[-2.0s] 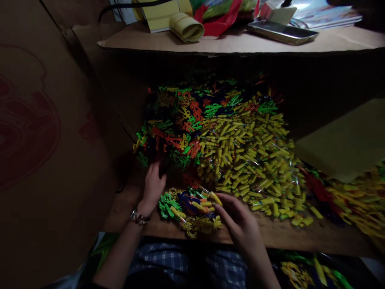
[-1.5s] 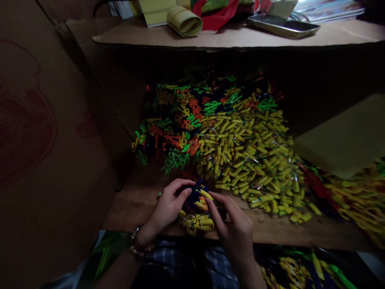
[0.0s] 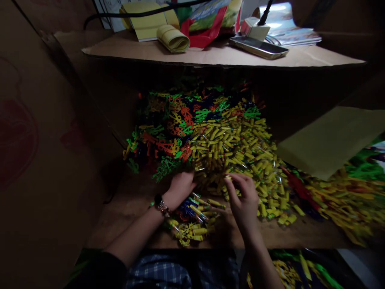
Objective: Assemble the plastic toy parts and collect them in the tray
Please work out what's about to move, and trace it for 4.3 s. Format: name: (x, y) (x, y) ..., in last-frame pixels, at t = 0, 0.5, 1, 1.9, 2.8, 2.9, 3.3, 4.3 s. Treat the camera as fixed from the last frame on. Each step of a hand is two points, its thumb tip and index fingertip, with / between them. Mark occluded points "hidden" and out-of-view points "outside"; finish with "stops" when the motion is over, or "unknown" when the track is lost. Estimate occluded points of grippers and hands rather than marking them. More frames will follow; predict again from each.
small handful of yellow plastic tubes: hidden hidden hidden hidden (213, 178) (214, 178) (221, 179) (206, 176)
left hand: (195, 181)/(195, 175) (195, 186)/(202, 170) (211, 192)/(208, 174) (213, 191)/(213, 175) (212, 178)/(213, 175) (214, 177)/(216, 174) (228, 175)/(225, 168) (211, 169)/(209, 167)
right hand: (227, 180)/(224, 176) (219, 204)/(216, 204) (220, 197)/(211, 192) (232, 199)/(228, 196) (227, 219)/(215, 210) (227, 222)/(214, 215) (239, 194)/(238, 184) (223, 190)/(216, 184)

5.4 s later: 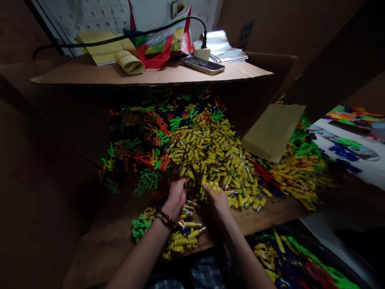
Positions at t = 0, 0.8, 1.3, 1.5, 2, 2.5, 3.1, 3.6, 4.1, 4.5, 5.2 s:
bunch of yellow plastic tubes: (212, 187) (197, 179) (199, 180) (200, 181) (208, 182) (223, 181) (214, 211) (242, 212) (229, 226) (221, 229) (218, 227)
small handful of yellow plastic tubes: hidden (181, 187) (183, 177) (185, 184) (190, 186) (193, 158) (204, 188) (206, 188) hidden hidden hidden
left hand: (191, 179)/(187, 175) (184, 184)/(182, 177) (188, 183)/(188, 178) (187, 177)/(189, 174) (194, 173)/(192, 171) (201, 160)/(194, 151) (208, 175)/(210, 182) (212, 190)/(211, 188) (216, 212)/(227, 215) (213, 217)/(221, 208) (207, 216)/(215, 204)
right hand: (203, 184)/(202, 181) (189, 179)/(193, 176) (188, 176)/(192, 174) (190, 177)/(190, 175) (196, 175)/(200, 172) (213, 175)/(215, 176) (211, 208)/(210, 199) (224, 206)/(236, 197) (219, 225)/(230, 209) (211, 231)/(231, 203) (210, 230)/(227, 205)

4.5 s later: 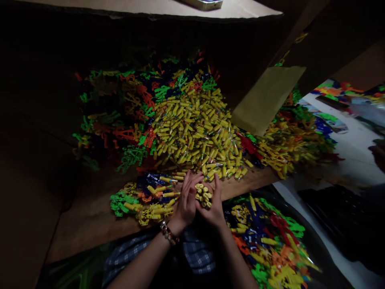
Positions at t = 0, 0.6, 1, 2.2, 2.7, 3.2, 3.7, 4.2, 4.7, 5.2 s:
bunch of yellow plastic tubes: (203, 196) (200, 195) (201, 197) (171, 175) (166, 181) (170, 189) (171, 187) (174, 182) (172, 183) (182, 179)
green plastic figure: hidden hidden hidden hidden (143, 171) (152, 173) (152, 177) (155, 181) (151, 177) (146, 177)
left hand: (196, 186)/(204, 179) (191, 186)/(199, 176) (199, 184)/(204, 178) (123, 170)/(119, 159) (137, 168)/(133, 165) (148, 174)/(147, 168) (149, 178)/(149, 172) (154, 182)/(150, 174) (150, 179)/(147, 171) (145, 175)/(145, 169)
right hand: (194, 198)/(215, 173) (193, 198)/(210, 175) (193, 199)/(209, 176) (161, 181)/(171, 167) (156, 185)/(167, 173) (161, 192)/(169, 177) (160, 190)/(172, 177) (162, 186)/(175, 175) (160, 185)/(172, 174) (167, 181)/(182, 172)

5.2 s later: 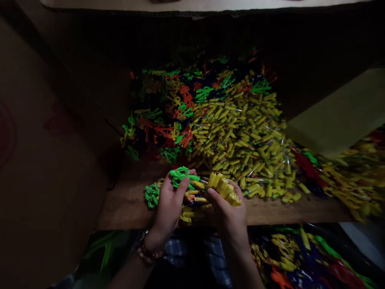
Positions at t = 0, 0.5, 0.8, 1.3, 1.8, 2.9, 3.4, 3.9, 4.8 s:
bunch of yellow plastic tubes: (224, 189) (229, 191) (231, 195) (223, 192) (233, 197) (220, 192) (220, 197) (213, 199) (232, 196)
green plastic figure: (182, 177) (193, 185) (196, 191) (189, 183) (163, 191) hidden hidden hidden hidden
green plastic figure: hidden hidden hidden hidden hidden (190, 180) (188, 184) (185, 190) hidden
left hand: (190, 176)/(188, 170) (197, 189)/(199, 177) (199, 193)/(203, 181) (190, 180)/(191, 175) (169, 156)/(166, 146) (192, 183)/(191, 178) (190, 188)/(189, 183) (183, 190)/(186, 181) (183, 160)/(177, 154)
right hand: (210, 187)/(222, 180) (215, 188)/(225, 183) (217, 191)/(227, 186) (211, 191)/(216, 183) (219, 199)/(229, 186) (208, 198)/(208, 186) (207, 200)/(206, 194) (206, 203)/(207, 199) (216, 198)/(225, 184)

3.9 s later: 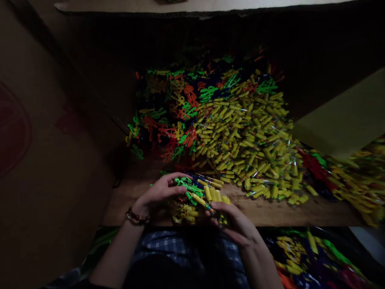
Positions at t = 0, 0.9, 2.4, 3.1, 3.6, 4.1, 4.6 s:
bunch of yellow plastic tubes: (217, 198) (236, 196) (245, 202) (237, 200) (237, 206) (240, 206) (243, 206)
green plastic figure: hidden (184, 162) (198, 187) (198, 187) hidden hidden hidden
orange plastic figure: hidden hidden hidden (184, 162) (203, 177) (201, 187) (206, 198)
left hand: (188, 189)/(190, 180) (188, 160)/(181, 154) (171, 156)/(170, 149) (186, 162)/(183, 159) (205, 178)/(204, 174) (196, 170)/(191, 162) (192, 161)/(191, 151)
right hand: (210, 202)/(211, 199) (221, 197)/(230, 183) (232, 200)/(236, 187) (219, 197)/(229, 186) (223, 198)/(230, 189) unknown

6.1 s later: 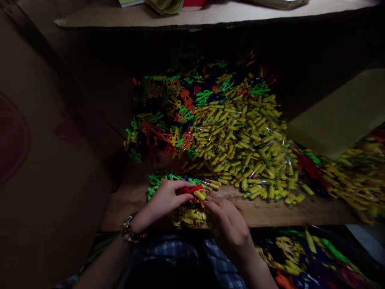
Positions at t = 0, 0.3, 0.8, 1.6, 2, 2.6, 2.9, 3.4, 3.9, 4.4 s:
bunch of yellow plastic tubes: hidden (228, 209) (239, 202) (222, 200) (229, 205) (223, 208) (227, 202) (241, 199) (230, 200) (221, 197)
red plastic figure: (190, 190) (189, 198) (175, 196) (175, 196) (175, 196) (175, 196) (175, 196) (175, 196) (175, 196) hidden
red plastic figure: hidden hidden hidden (184, 174) (193, 181) (184, 187) (180, 182) (174, 183) (174, 183) hidden
green plastic figure: hidden hidden hidden (133, 158) (133, 158) (133, 158) (133, 158) (138, 161) (143, 165) (193, 189)
left hand: (194, 197)/(198, 187) (192, 205)/(198, 197) (156, 162)/(153, 155) (191, 174)/(185, 166) (197, 179)/(197, 177) (185, 183)/(185, 176) (184, 182)/(182, 180) (150, 164)/(142, 158) (149, 169)/(148, 167) (195, 191)/(194, 181)
right hand: (213, 212)/(203, 202) (212, 205)/(214, 197) (223, 196)/(230, 183) (203, 197)/(209, 189) (213, 199)/(218, 194) (208, 203)/(213, 201) (208, 197)/(215, 195) (219, 194)/(228, 190) (217, 200)/(221, 193) (210, 200)/(207, 187)

